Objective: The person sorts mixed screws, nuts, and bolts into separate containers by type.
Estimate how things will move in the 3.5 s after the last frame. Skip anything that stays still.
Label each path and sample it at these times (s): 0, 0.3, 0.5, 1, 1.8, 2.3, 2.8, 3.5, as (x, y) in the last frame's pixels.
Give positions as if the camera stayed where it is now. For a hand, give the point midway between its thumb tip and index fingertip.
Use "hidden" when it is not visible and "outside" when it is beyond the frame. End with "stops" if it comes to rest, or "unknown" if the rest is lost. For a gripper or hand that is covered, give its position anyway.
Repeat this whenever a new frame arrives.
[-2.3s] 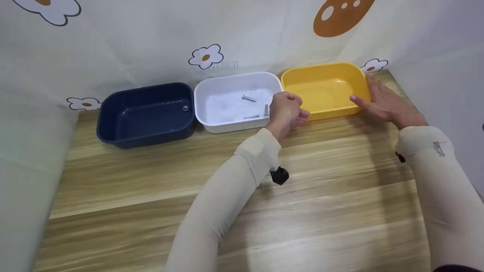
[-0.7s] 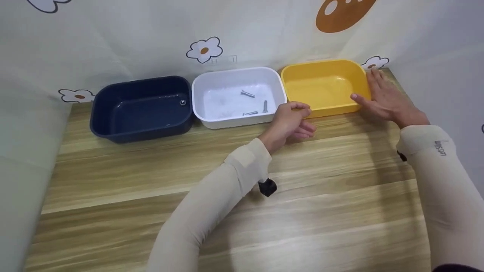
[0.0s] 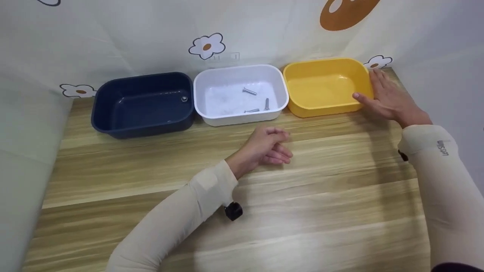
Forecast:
left hand: (287, 136) (266, 142) (256, 141) (251, 145) (248, 149) (249, 149) (251, 149) (287, 120)

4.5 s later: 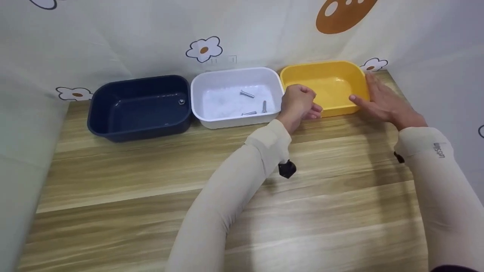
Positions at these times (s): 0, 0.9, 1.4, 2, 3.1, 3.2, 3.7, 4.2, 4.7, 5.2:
left hand: (311, 97) (316, 102) (318, 101) (312, 98) (285, 130) (280, 132) (258, 143) (250, 152) stops

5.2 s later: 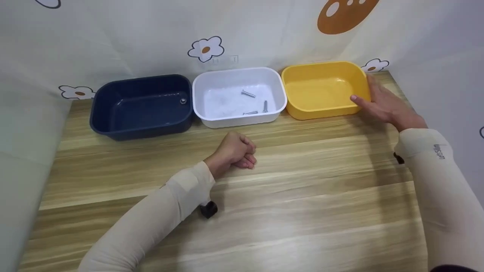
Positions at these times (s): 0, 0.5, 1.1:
left hand: (252, 154) (253, 152) (282, 131)

